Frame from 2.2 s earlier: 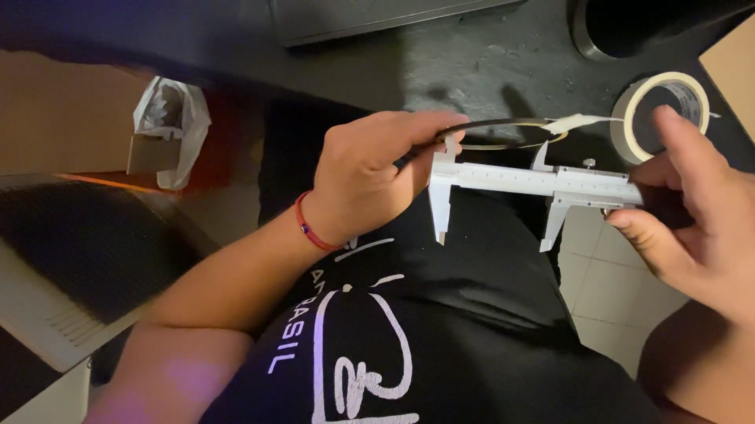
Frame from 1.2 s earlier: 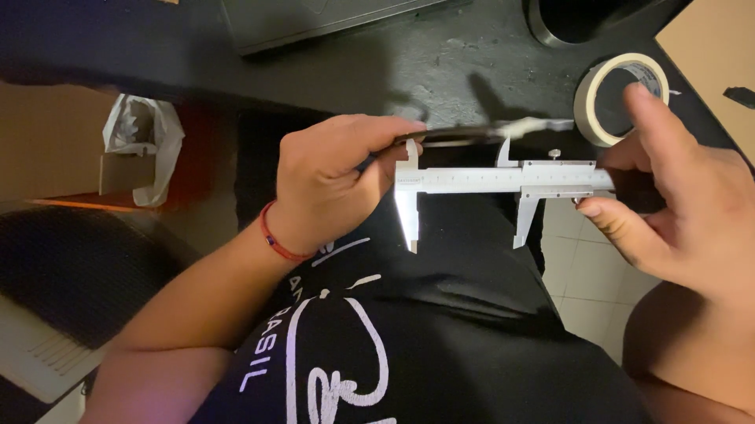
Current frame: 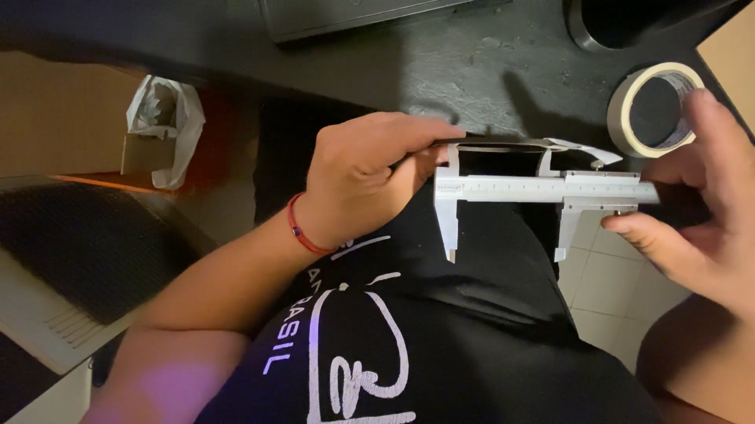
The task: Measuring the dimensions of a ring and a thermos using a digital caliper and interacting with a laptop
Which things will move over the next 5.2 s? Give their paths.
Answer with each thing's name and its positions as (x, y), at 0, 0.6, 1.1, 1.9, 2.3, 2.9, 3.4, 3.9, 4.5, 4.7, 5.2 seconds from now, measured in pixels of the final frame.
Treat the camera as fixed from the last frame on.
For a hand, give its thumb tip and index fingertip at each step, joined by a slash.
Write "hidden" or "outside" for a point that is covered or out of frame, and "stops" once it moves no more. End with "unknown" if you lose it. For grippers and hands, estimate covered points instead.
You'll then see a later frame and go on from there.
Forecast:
thin wooden ring with white tag: (501, 144) (503, 148) (502, 136) (503, 141) (502, 147) (496, 146) (497, 146) (486, 148) (493, 139) (496, 131) (505, 121)
silver caliper: (547, 190) (551, 191) (547, 186) (549, 183) (548, 185) (543, 186) (542, 185) (533, 186) (532, 179) (546, 171) (553, 162)
left hand: (440, 141)/(456, 136) (444, 144)/(456, 140) (443, 142)/(457, 132) (439, 142)/(457, 134) (448, 146)/(458, 142) (434, 142)/(457, 137) (435, 143)/(458, 135) (453, 152)/(458, 125) (451, 145)/(459, 110) (421, 142)/(453, 97) (430, 133)/(452, 98)
right hand: (613, 228)/(701, 95) (614, 231)/(716, 96) (602, 220)/(689, 106) (612, 212)/(725, 76) (614, 215)/(727, 79) (617, 212)/(726, 85) (613, 220)/(728, 84) (609, 203)/(736, 80) (599, 196)/(731, 98) (601, 186)/(735, 99) (618, 168)/(711, 94)

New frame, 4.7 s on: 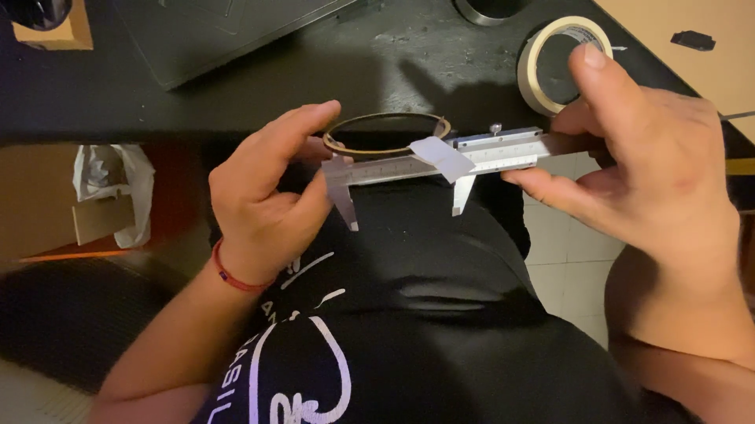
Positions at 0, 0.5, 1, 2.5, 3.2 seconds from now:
silver caliper: (446, 161) (451, 152) (457, 149) (450, 155) (442, 158)
left hand: (321, 161)/(330, 113) (324, 151)/(326, 115) (323, 145)/(332, 114) (333, 136)/(345, 121) (326, 144)/(340, 139)
right hand: (514, 160)/(591, 56) (524, 139)/(570, 56) (523, 136)/(565, 59) (526, 155)/(575, 47) (517, 163)/(522, 70)

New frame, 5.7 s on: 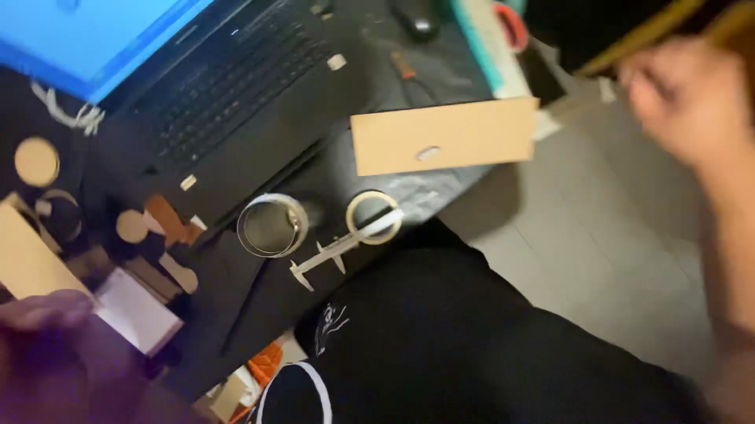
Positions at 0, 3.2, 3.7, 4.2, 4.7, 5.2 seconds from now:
thin wooden ring with white tag: hidden hidden outside outside (673, 386) (330, 340)
gray and black marker: hidden hidden outside outside (743, 286) (480, 200)

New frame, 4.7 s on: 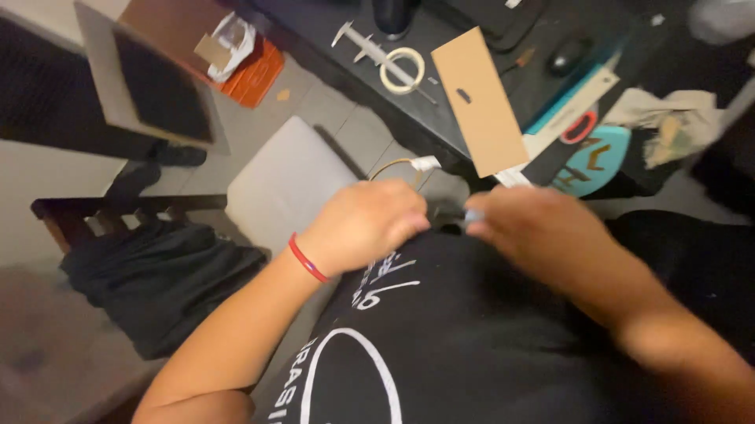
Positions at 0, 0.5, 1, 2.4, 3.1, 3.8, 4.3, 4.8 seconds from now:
thin wooden ring with white tag: (394, 180) (319, 65) (299, 33) (286, 35) stops
gray and black marker: (474, 217) (469, 105) (372, 54) (320, 6) outside (310, 6) (309, 11) (315, 14)
left hand: (421, 226)/(416, 216) (302, 53)/(311, 54) (290, 20)/(290, 24) (287, 35)/(286, 18) (289, 36)/(285, 19) (286, 35)/(283, 22) (287, 26)/(287, 24) (291, 23)/(285, 23)
right hand: (474, 237)/(482, 223) (462, 112)/(463, 105) (374, 63)/(360, 54) (307, 5)/(305, 3) outside/(300, 7) (296, 6)/(302, 12) (295, 11)/(301, 13) (305, 13)/(305, 16)

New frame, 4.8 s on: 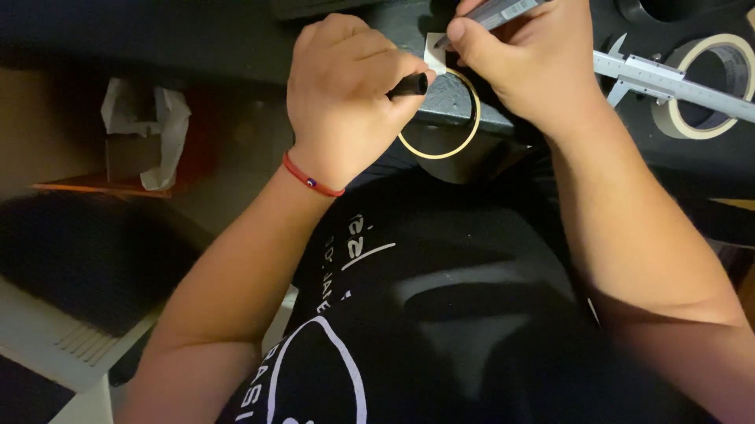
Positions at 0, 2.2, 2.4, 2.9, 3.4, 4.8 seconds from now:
gray and black marker: (501, 12) (495, 20) (494, 22) (492, 25) (496, 29) hidden
left hand: (419, 65)/(414, 77) (421, 66)/(419, 75) (418, 62)/(418, 75) (413, 65)/(421, 80) (429, 65)/(401, 86) (401, 70)/(410, 86)
right hand: (453, 19)/(462, 31) (461, 13)/(482, 32) (464, 23)/(472, 32) (465, 27)/(474, 35) (458, 34)/(461, 41) unknown

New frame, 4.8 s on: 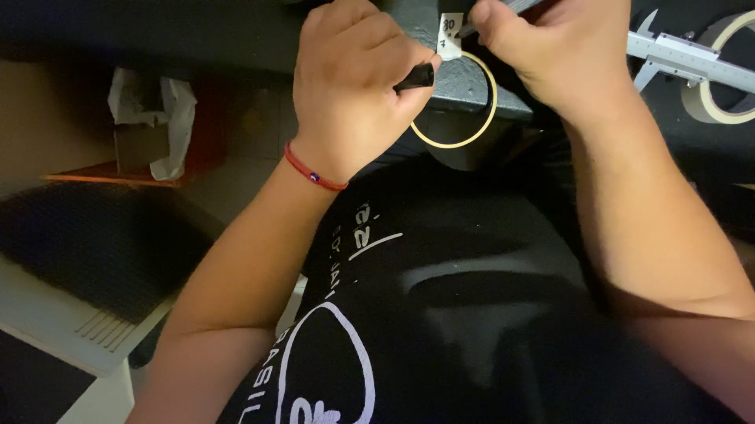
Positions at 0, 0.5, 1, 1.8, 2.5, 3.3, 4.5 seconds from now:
thin wooden ring with white tag: (453, 99) (453, 99) (450, 98) (443, 83) stops
gray and black marker: hidden hidden (504, 6) outside outside outside outside
black marker cap: (416, 78) (417, 77) (416, 74) (538, 153) (647, 248) outside outside
left hand: (410, 54)/(420, 71) (415, 53)/(421, 71) (407, 49)/(421, 65) (577, 151)/(482, 169) (675, 264)/(578, 247) outside/(534, 423) (512, 209)/(511, 199)

